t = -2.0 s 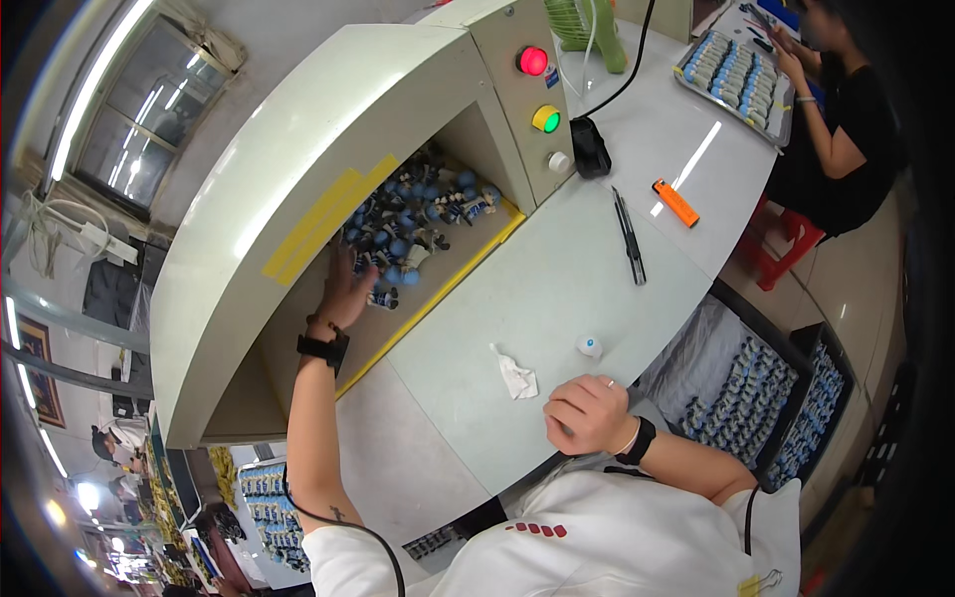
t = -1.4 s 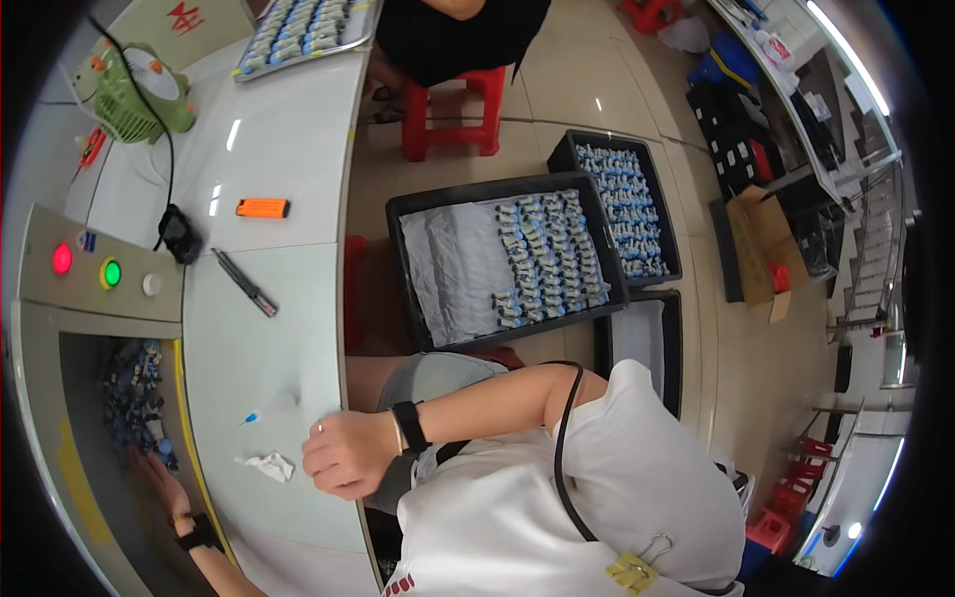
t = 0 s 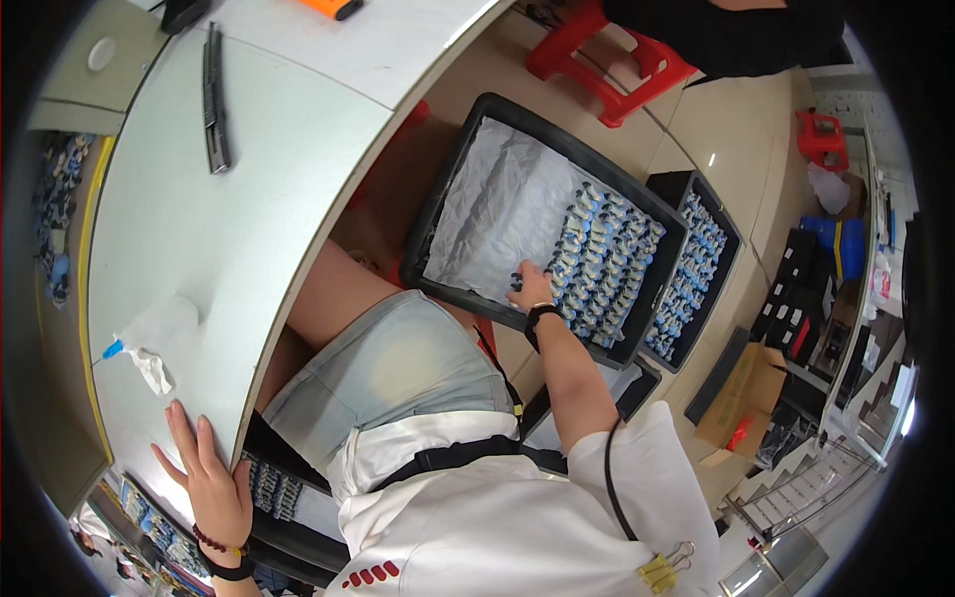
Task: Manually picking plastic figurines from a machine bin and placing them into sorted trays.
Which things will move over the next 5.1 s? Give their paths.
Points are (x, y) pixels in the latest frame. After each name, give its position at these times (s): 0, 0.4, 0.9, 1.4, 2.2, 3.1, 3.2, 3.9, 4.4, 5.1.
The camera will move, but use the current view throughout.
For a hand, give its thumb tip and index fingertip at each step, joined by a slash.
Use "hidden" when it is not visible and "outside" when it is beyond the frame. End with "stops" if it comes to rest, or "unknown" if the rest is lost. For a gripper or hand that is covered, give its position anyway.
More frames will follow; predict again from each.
bunch of blue-haired figurines: (518, 281) (565, 267) (251, 552) (215, 529) (71, 261) (74, 274) (73, 274) hidden hidden hidden
left hand: (230, 462)/(198, 417) (257, 468)/(206, 406) (207, 505)/(232, 451) (171, 481)/(198, 436) (54, 247)/(48, 247) (57, 275)/(49, 256) (60, 275)/(52, 254) (72, 298)/(63, 285) (62, 283)/(44, 279) (239, 497)/(182, 443)
right hand: (509, 296)/(520, 271) (567, 277)/(598, 249) (284, 583)/(233, 583) (196, 523)/(160, 503) (217, 446)/(194, 426) (216, 442)/(209, 434) (215, 441)/(210, 435) (215, 439)/(215, 437) (213, 435)/(215, 436) (507, 244)/(520, 233)

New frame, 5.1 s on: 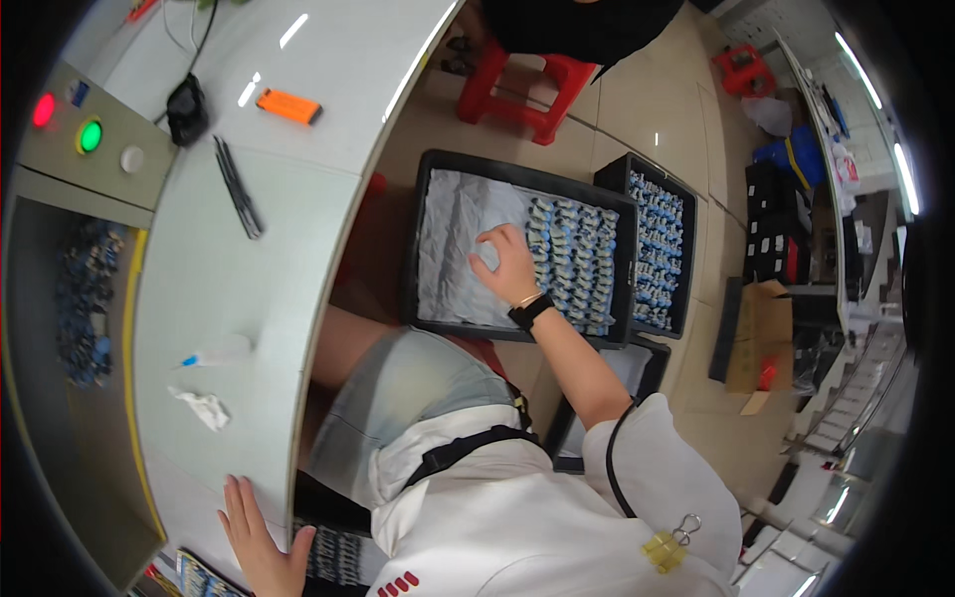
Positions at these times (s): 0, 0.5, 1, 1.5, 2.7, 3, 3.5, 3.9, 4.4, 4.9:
bunch of blue-haired figurines: hidden hidden (531, 307) (530, 313) (521, 321) (523, 311) (528, 318) (522, 315) (533, 304) (497, 289)
left hand: (296, 524)/(237, 480) (273, 531)/(237, 482) (269, 533)/(235, 484) (270, 531)/(234, 480) (289, 523)/(251, 484) (289, 518)/(238, 482) (282, 532)/(242, 484) (288, 517)/(243, 485) stops
right hand: (474, 264)/(482, 252) (525, 328)/(519, 284) (527, 321)/(524, 277) (527, 320)/(527, 288) (519, 323)/(526, 308) (521, 323)/(516, 301) (528, 320)/(524, 311) (514, 323)/(523, 309) (528, 314)/(531, 299) (504, 266)/(496, 252)

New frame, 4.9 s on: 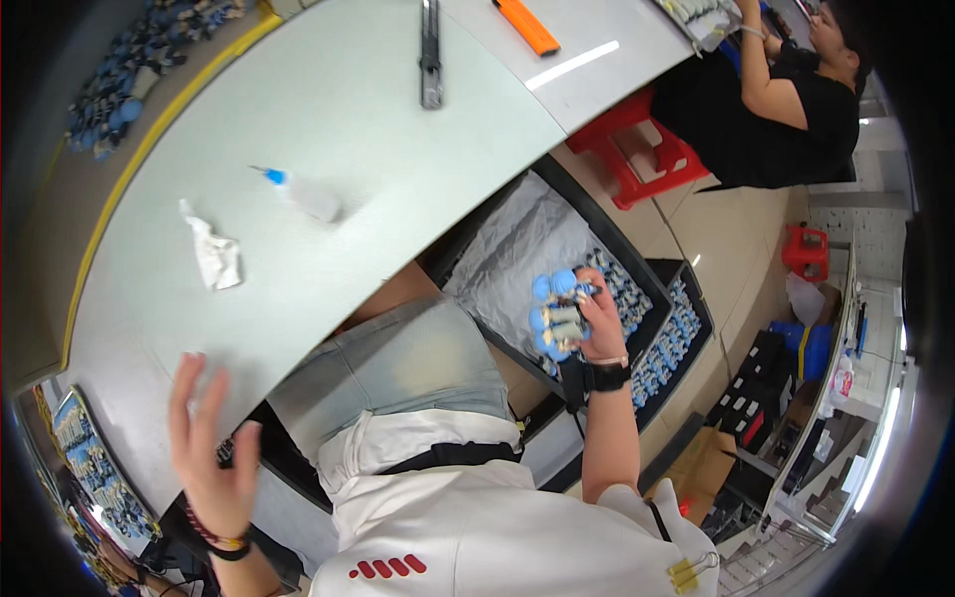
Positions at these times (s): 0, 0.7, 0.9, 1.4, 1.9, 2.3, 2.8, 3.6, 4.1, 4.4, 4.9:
bunch of blue-haired figurines: (560, 313) (67, 283) (75, 233) (84, 176) hidden hidden hidden hidden hidden hidden hidden
single blue-haired figurine: hidden (124, 302) (115, 240) (119, 253) (101, 220) (79, 208) hidden hidden hidden hidden hidden
left hand: (243, 436)/(217, 375) (27, 273)/(49, 237) (37, 214)/(58, 203) (78, 170)/(72, 168) (108, 209)/(101, 192) (81, 185)/(87, 188) (79, 150)/(72, 149) (106, 189)/(92, 159) (278, 449)/(237, 335) (284, 442)/(237, 343) (272, 453)/(221, 347)
right hand: (580, 297)/(576, 281) (34, 268)/(49, 233) (49, 211)/(69, 199) (91, 186)/(77, 154) (121, 240)/(103, 214) (116, 210)/(114, 202) (148, 391)/(142, 375) (420, 402)/(440, 404) (552, 339)/(565, 331) (536, 358)/(559, 337) (554, 307)/(580, 267)

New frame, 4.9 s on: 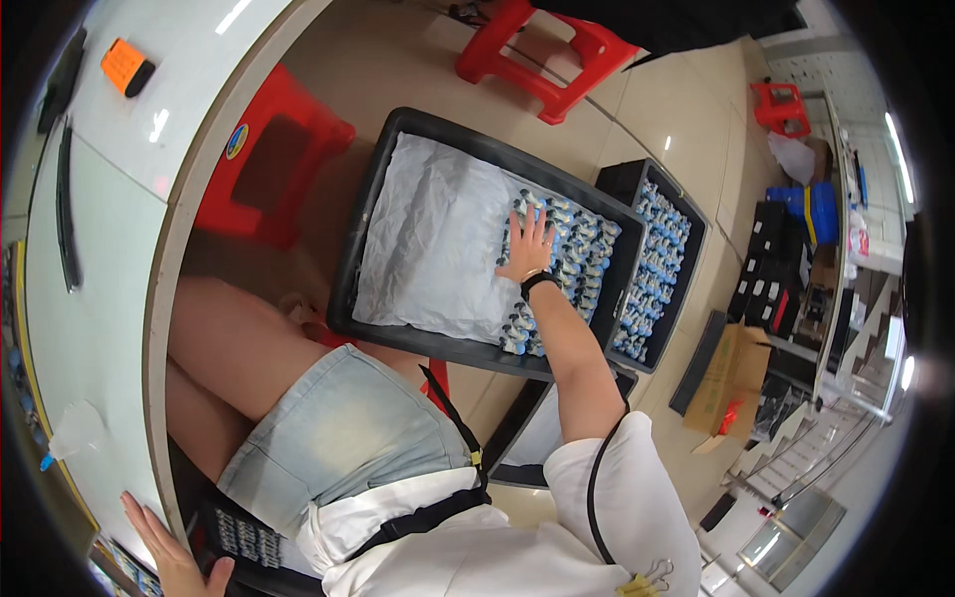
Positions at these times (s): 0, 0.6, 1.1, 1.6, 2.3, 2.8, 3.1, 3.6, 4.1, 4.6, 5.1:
bunch of blue-haired figurines: (516, 227) (510, 231) (510, 234) (512, 238) (513, 246) (512, 248) (514, 250) (506, 257) (512, 253) (290, 496) hidden
right hand: (502, 270)/(515, 214) (513, 266)/(508, 218) (510, 259)/(518, 216) (515, 259)/(521, 220) (525, 259)/(515, 239) (524, 255)/(513, 241) (529, 256)/(517, 246) (521, 263)/(518, 245) (524, 256)/(520, 237) (461, 410)/(500, 385) outside

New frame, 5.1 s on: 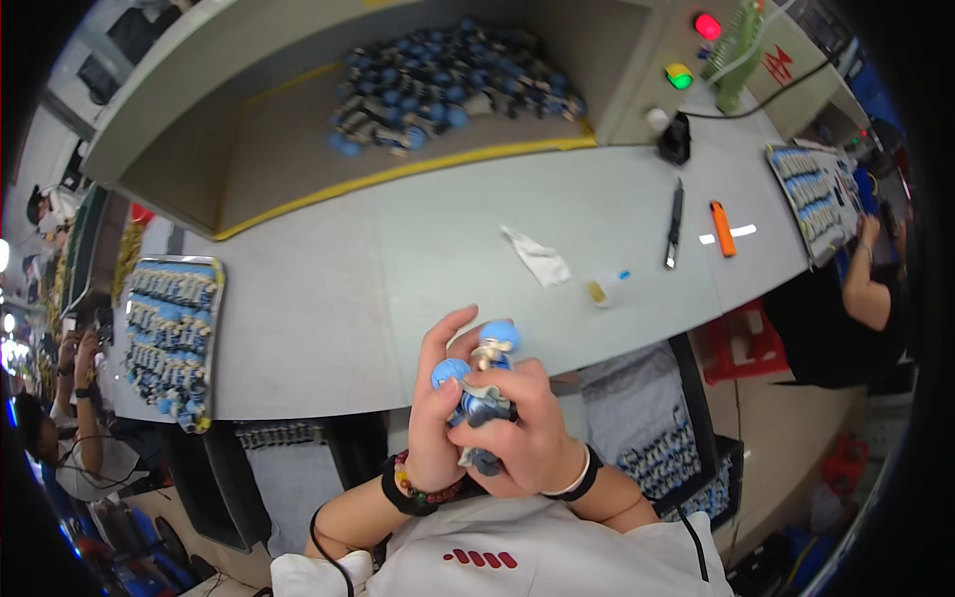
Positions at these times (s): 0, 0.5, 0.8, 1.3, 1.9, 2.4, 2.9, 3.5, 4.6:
bunch of blue-haired figurines: (480, 391) (394, 312) (396, 305) (339, 286) (404, 368) (413, 361) (266, 264) (250, 124) hidden
left hand: (446, 367)/(472, 310) (346, 287)/(403, 251) (361, 276)/(377, 243) (310, 252)/(326, 225) (387, 338)/(406, 315) (398, 348)/(409, 304) (250, 228)/(270, 228) (299, 97)/(316, 110) (412, 39)/(417, 40)
right hand: (463, 448)/(455, 429) (379, 349)/(365, 319) (420, 352)/(411, 288) (431, 349)/(427, 317) (471, 322)/(495, 303) (428, 354)/(440, 322) (459, 340)/(467, 293) (459, 349)/(457, 345) (459, 345)/(459, 345)

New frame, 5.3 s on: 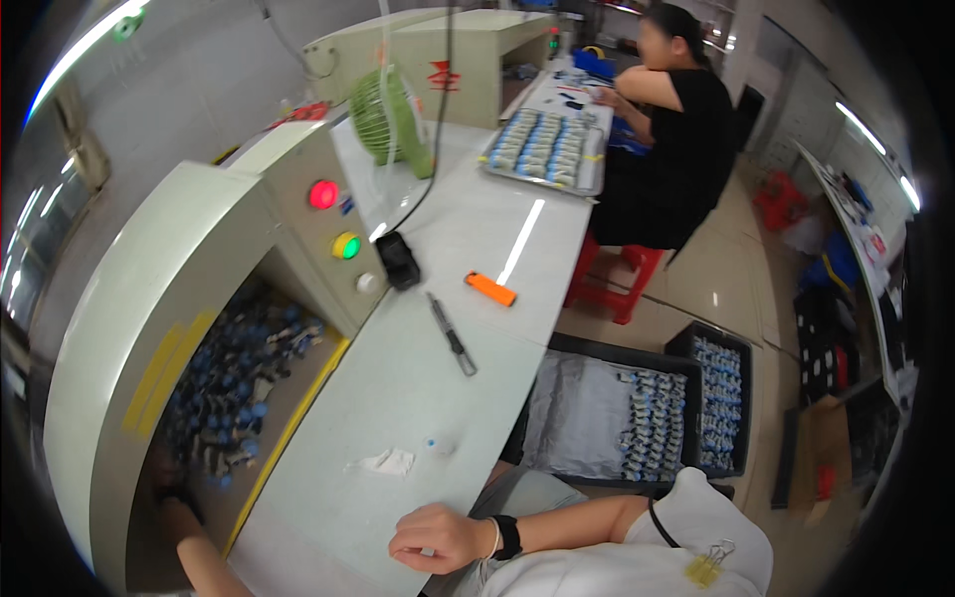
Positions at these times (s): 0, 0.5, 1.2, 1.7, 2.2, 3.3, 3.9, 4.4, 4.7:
small handful of blue-haired figurines: (627, 378) (627, 378) (627, 378) (627, 378) (627, 378) (637, 387) (642, 389) (541, 490) (455, 584)
left hand: (250, 296)/(244, 286) (197, 459)/(184, 443) (171, 403)/(160, 393) (176, 399)/(168, 387) (209, 418)/(192, 407) (403, 583)/(382, 548) (398, 589)/(377, 549) (482, 570)/(446, 525) outside/(445, 562)
right hand: (401, 554)/(401, 554) (424, 541)/(424, 544) (420, 535)/(418, 538) (407, 547)/(410, 548) (402, 547)/(405, 547) (635, 404)/(636, 395) (628, 401)/(636, 375) (569, 531)/(541, 508) (499, 592)/(477, 592)

